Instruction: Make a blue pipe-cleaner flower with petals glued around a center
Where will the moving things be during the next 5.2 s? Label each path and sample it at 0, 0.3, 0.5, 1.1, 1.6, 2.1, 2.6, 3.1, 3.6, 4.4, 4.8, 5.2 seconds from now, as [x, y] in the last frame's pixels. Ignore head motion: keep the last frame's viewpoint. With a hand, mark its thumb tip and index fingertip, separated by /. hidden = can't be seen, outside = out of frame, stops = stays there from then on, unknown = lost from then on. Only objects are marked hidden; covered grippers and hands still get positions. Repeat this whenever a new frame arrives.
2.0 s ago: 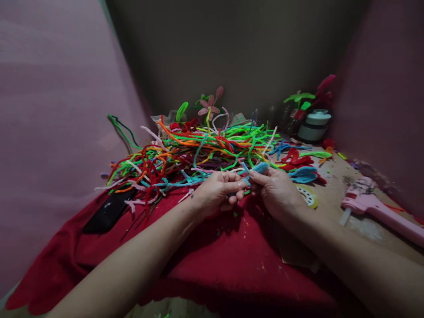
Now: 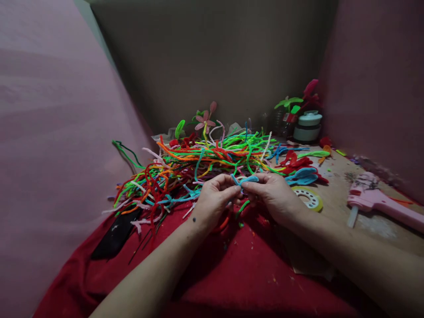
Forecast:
light blue pipe-cleaner petal: [248, 180] [248, 182] [249, 182] [248, 183] [249, 185] [245, 184] [242, 190] [249, 181] [245, 187] [250, 178] [251, 177] [233, 164]
left hand: [245, 188]/[239, 188] [245, 189]/[239, 187] [246, 190]/[239, 188] [240, 184]/[240, 191] [241, 196]/[241, 201] [223, 176]/[224, 177] [234, 191]/[239, 210] [242, 194]/[237, 203] [248, 196]/[241, 204] [250, 197]/[243, 205] [246, 196]/[240, 205] [233, 178]/[229, 184]
right hand: [241, 185]/[244, 190] [240, 186]/[242, 196] [240, 186]/[243, 195] [242, 186]/[246, 193] [245, 189]/[248, 197] [239, 187]/[244, 194] [240, 193]/[240, 199] [241, 186]/[246, 193] [245, 173]/[244, 185] [241, 179]/[245, 188] [246, 173]/[245, 183] [232, 198]/[245, 212]

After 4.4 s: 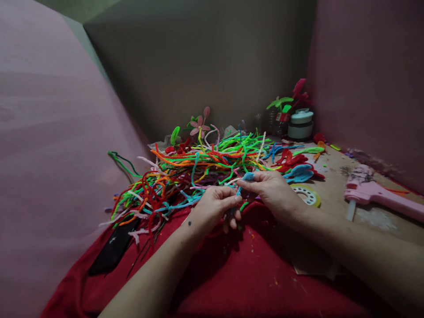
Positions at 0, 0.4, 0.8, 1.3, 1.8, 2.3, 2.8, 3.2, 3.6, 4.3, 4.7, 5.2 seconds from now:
light blue pipe-cleaner petal: [245, 179] [246, 178] [227, 166] [292, 161] [296, 168] stops
light blue pipe cleaner: hidden hidden hidden hidden hidden hidden hidden hidden hidden [223, 189] [216, 182] [230, 169]
left hand: [246, 198]/[240, 207] [243, 197]/[238, 207] [229, 180]/[225, 186] [283, 170]/[276, 177] [283, 162]/[281, 166] unknown
right hand: [235, 180]/[240, 190] [240, 174]/[241, 184] [228, 201]/[242, 214] [227, 242]/[252, 241] [228, 240]/[245, 243] [228, 230]/[249, 239] [268, 144]/[273, 158] [243, 191]/[256, 207] [237, 207]/[215, 193] [234, 212]/[216, 206] [234, 211]/[217, 205] [234, 199]/[225, 195]

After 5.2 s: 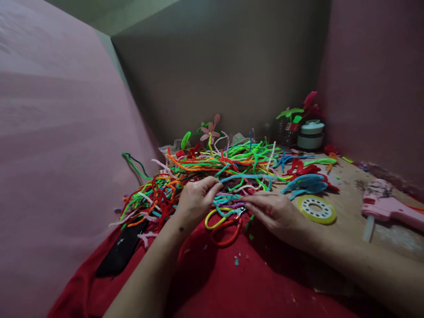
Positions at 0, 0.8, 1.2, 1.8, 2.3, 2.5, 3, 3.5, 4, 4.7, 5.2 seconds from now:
light blue pipe cleaner: [244, 176] [258, 197] [265, 181] [280, 175] [268, 173] [265, 183] [258, 190] [258, 199] [243, 189] [235, 187] [235, 192]
left hand: [222, 186]/[222, 192] [240, 210]/[242, 215] [238, 199]/[237, 205] [233, 195]/[229, 204] [254, 199]/[253, 190] [253, 190]/[255, 177] [256, 194]/[255, 197] [251, 190]/[252, 190] [262, 201]/[260, 197] [254, 196]/[255, 195] [238, 184]/[237, 194]
right hand: [247, 206]/[237, 202] [275, 167]/[272, 171] [294, 149]/[287, 149] [282, 163]/[275, 168] [279, 165]/[278, 162] [268, 177]/[264, 173] [262, 187]/[257, 178] [257, 195]/[257, 196] [254, 208]/[259, 221] [253, 205]/[257, 204] [252, 214]/[257, 218]

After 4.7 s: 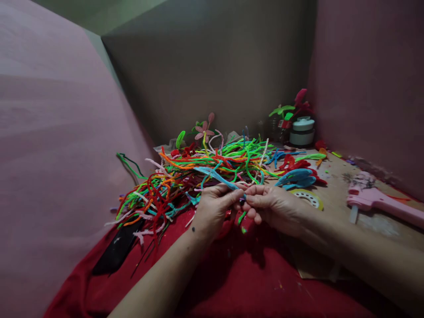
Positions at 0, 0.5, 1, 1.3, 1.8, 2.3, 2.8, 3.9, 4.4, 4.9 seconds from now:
light blue pipe cleaner: [227, 183] [227, 188] [224, 189] [233, 177] [230, 181] [237, 191] [241, 191] [240, 190] [239, 198] [240, 200]
left hand: [244, 191]/[246, 190] [229, 180]/[229, 189] unknown
right hand: [244, 199]/[248, 198] [243, 208]/[247, 212] [244, 210]/[249, 213] [245, 198]/[248, 201] [244, 201]/[241, 213] [244, 201]/[244, 212] [244, 201]/[253, 212] [244, 200]/[247, 208] [247, 201]/[253, 210] [247, 210]/[253, 221]

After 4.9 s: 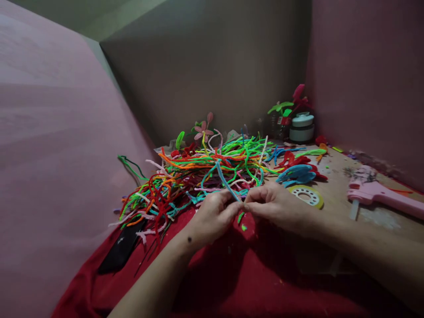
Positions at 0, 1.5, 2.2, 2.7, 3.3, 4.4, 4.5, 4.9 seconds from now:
left hand: [243, 205]/[240, 212] [233, 190]/[232, 198] [234, 196]/[228, 207] [235, 197]/[233, 206] [237, 192]/[236, 200] [241, 190]/[238, 203] [241, 190]/[238, 203] [244, 189]/[243, 195]
right hand: [244, 208]/[251, 218] [240, 201]/[246, 210] [245, 192]/[233, 187] [240, 207]/[245, 217] [239, 203]/[242, 211] [234, 206]/[242, 225] [235, 204]/[238, 221] [236, 200]/[240, 209]

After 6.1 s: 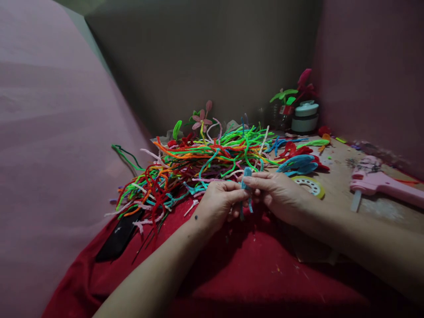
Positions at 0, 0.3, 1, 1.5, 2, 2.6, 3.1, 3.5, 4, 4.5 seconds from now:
left hand: [252, 193]/[248, 203] [250, 188]/[250, 196] [246, 196]/[260, 193] [245, 197]/[247, 196] [249, 201]/[246, 201] [255, 205]/[252, 206] [245, 189]/[234, 175] [253, 194]/[240, 194] [251, 198]/[249, 199] [249, 203]/[247, 205]
right hand: [242, 182]/[245, 184] [246, 176]/[253, 181] [248, 175]/[253, 177] [246, 186]/[255, 189] [244, 188]/[253, 192] [244, 190]/[255, 195] [243, 185]/[250, 190] [244, 188]/[249, 192] [247, 178]/[252, 179] [248, 175]/[252, 178]

